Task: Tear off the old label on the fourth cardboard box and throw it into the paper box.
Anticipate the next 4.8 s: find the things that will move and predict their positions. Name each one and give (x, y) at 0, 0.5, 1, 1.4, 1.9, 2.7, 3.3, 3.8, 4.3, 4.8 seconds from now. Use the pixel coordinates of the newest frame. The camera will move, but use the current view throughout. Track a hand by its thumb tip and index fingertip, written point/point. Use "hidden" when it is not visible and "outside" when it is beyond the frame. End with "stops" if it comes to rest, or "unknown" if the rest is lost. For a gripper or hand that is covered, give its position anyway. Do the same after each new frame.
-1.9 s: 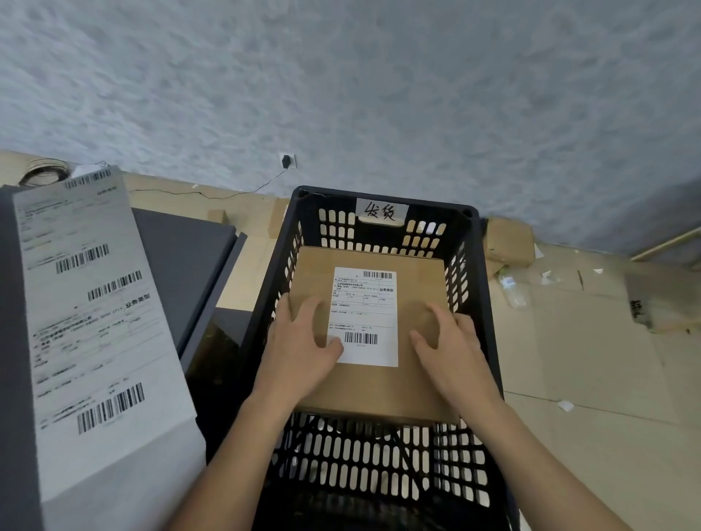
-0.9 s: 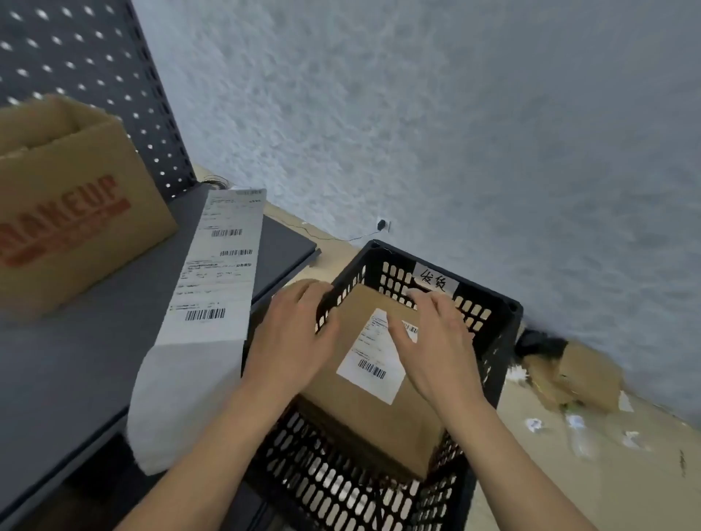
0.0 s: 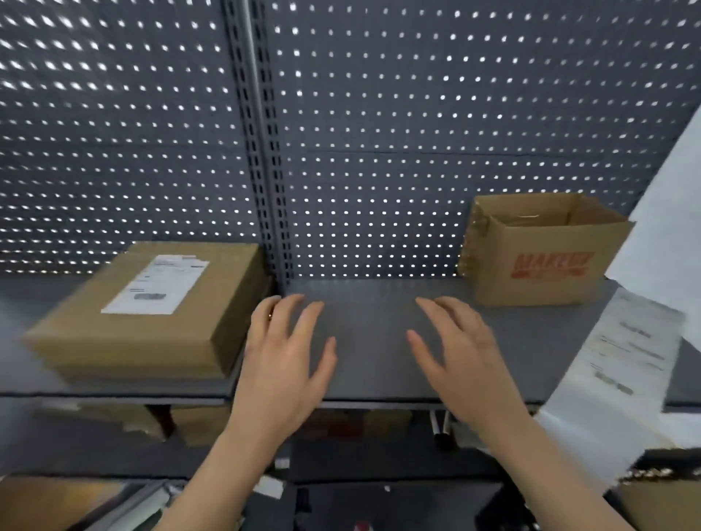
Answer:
flat taped cardboard box: (153, 307) (153, 307) (153, 307) (157, 304) (221, 300) (364, 305) (371, 304) stops
old white shipping label: (158, 285) (158, 285) (158, 285) (156, 286) (221, 281) (365, 287) (373, 289) stops
left hand: (328, 338)/(313, 310) (156, 311)/(152, 295) (73, 300)/(69, 290) (92, 304)/(84, 292) (161, 301)/(144, 281) (324, 306)/(306, 284) (344, 264)/(335, 250) (357, 264)/(350, 250) stops
right hand: (413, 330)/(420, 300) (241, 294)/(254, 267) (186, 287)/(206, 267) (189, 289)/(212, 271) (246, 280)/(273, 256) (394, 278)/(409, 261) (392, 255)/(384, 248) (395, 258)/(384, 257) (400, 255)/(390, 253) (393, 257)/(383, 255)

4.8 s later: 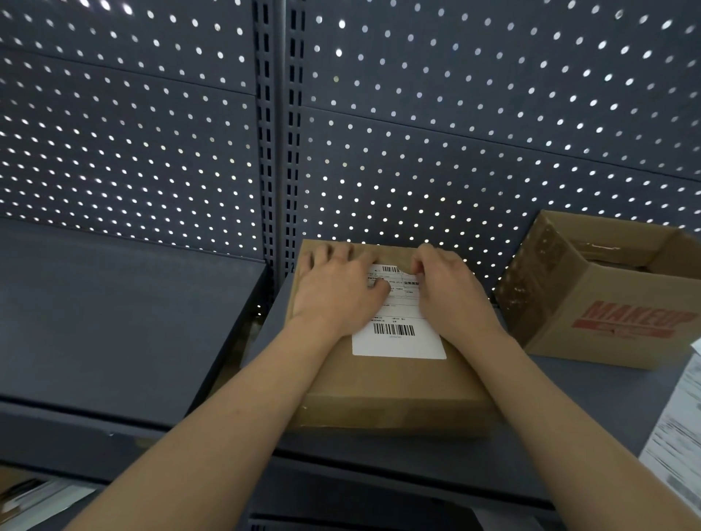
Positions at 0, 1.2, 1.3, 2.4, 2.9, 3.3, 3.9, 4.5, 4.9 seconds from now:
right hand: (429, 274)/(418, 271) (439, 276)/(422, 274) (434, 278)/(418, 275) (421, 268)/(421, 274) (425, 269)/(422, 271) (414, 272)/(412, 274) (412, 274)/(405, 273) (412, 278)/(419, 228) (411, 276)/(405, 277)

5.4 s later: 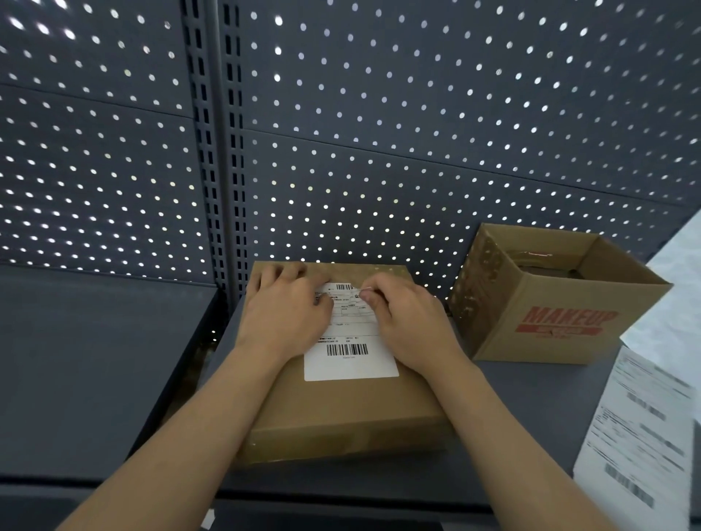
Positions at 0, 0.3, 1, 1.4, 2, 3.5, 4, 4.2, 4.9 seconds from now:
old white shipping label: (349, 333) (349, 332) (349, 333) (347, 334) (347, 332) (321, 329) stops
left hand: (323, 289)/(330, 267) (323, 290)/(330, 267) (317, 291)/(327, 267) (308, 291)/(323, 271) (313, 293)/(323, 271) (300, 310)/(301, 287) stops
right hand: (365, 288)/(363, 294) (362, 291)/(353, 278) (368, 306)/(358, 306) (370, 313)/(355, 310) (380, 310)/(363, 309) (394, 282)/(387, 242) (355, 278)/(350, 273) (339, 288)/(341, 286) (352, 284)/(352, 296)

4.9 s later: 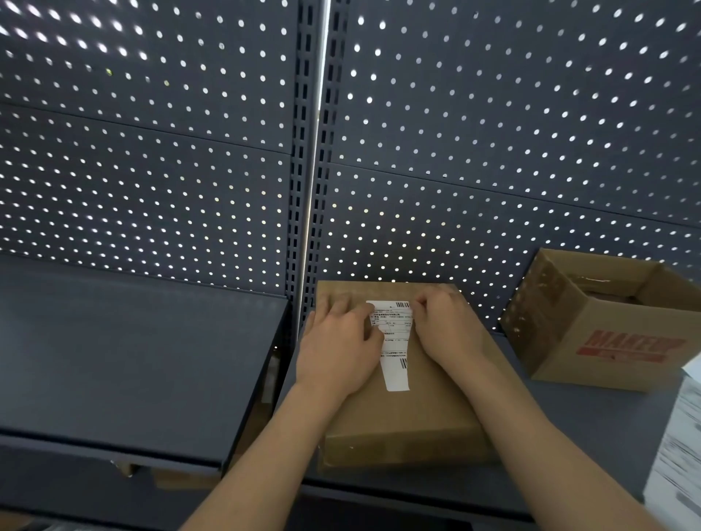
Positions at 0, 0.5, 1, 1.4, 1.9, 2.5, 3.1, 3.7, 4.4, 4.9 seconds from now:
old white shipping label: (393, 343) (391, 343) (391, 342) (393, 342) (390, 343) (396, 341) (460, 312) (386, 337) (394, 317) (388, 314)
left hand: (373, 324)/(372, 305) (366, 313)/(373, 303) (353, 322)/(371, 304) stops
right hand: (419, 301)/(418, 312) (411, 302)/(422, 284) (410, 299)/(411, 310) (407, 294)/(412, 307) (398, 320)/(401, 327) (421, 300)/(413, 319) (471, 253)/(460, 267) (384, 400)/(376, 367) (423, 302)/(418, 311) (383, 330)/(383, 305)

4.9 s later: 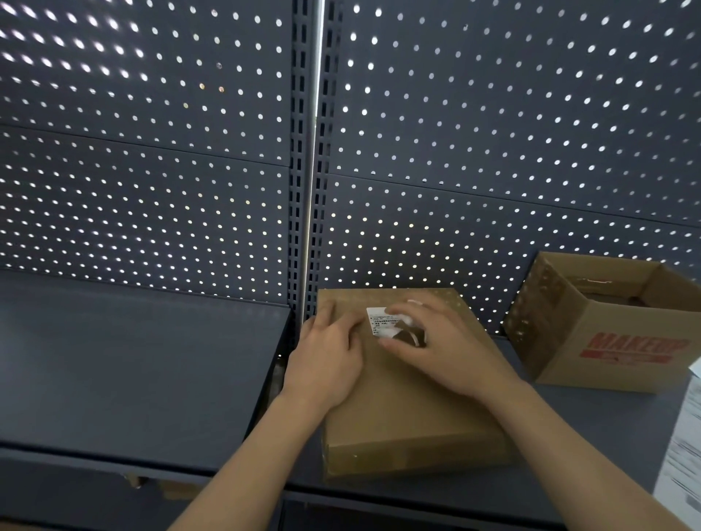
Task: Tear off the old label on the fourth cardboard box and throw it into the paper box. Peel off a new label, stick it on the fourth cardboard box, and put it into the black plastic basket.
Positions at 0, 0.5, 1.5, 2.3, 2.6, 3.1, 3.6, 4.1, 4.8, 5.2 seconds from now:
old white shipping label: (388, 322) (396, 307) (446, 310) (497, 341) (502, 342) (535, 320) (612, 268) (607, 291) stops
left hand: (352, 328)/(364, 308) (357, 328)/(366, 311) (357, 328)/(366, 310) (377, 326)/(385, 308) (388, 330)/(391, 316) (437, 309)/(443, 300) (491, 335)/(482, 335) (488, 336)/(480, 335) (524, 342)/(512, 345) outside
right hand: (383, 338)/(383, 312) (412, 295)/(411, 304) (456, 287)/(437, 271) (523, 317)/(498, 300) (525, 328)/(526, 308) (545, 308)/(582, 262) (649, 252)/(621, 258) (623, 277)/(613, 271) outside outside

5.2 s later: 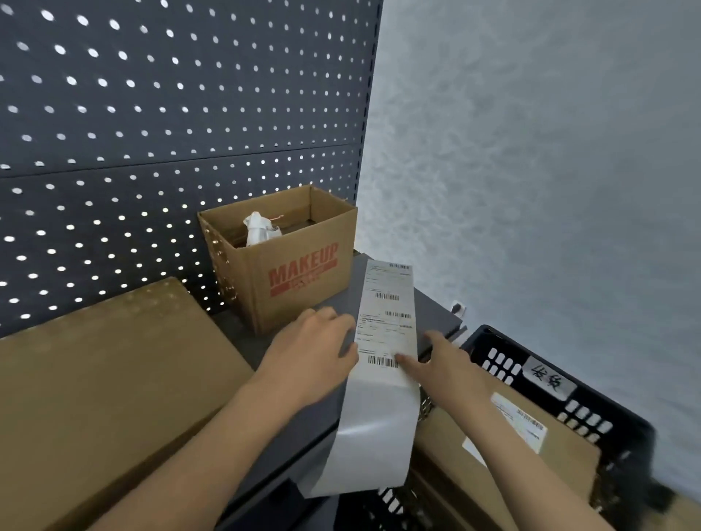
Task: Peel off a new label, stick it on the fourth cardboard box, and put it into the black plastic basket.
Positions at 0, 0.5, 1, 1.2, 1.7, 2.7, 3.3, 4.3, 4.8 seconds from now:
label strip on backing paper: (382, 367) (382, 367) (390, 368) (388, 372) (397, 359) (390, 365) (390, 371) (366, 387) (359, 392)
new white shipping label: (387, 343) (387, 343) (389, 369) (387, 376) (398, 362) (393, 356) (392, 357) (394, 297) (390, 274)
left hand: (357, 336)/(354, 323) (383, 374)/(364, 345) (376, 358)/(377, 356) (374, 359)/(378, 359) (367, 394)/(374, 399) (382, 397)/(386, 401) (383, 403)/(391, 406) (345, 388)/(349, 398) (338, 400)/(340, 408)
right hand: (397, 354)/(418, 344) (419, 363)/(429, 344) (423, 391)/(416, 374) (424, 397)/(418, 377) (424, 392)/(428, 360) (398, 406)/(391, 394) (406, 391)/(398, 394) (416, 261)/(405, 269) (427, 225)/(411, 232)

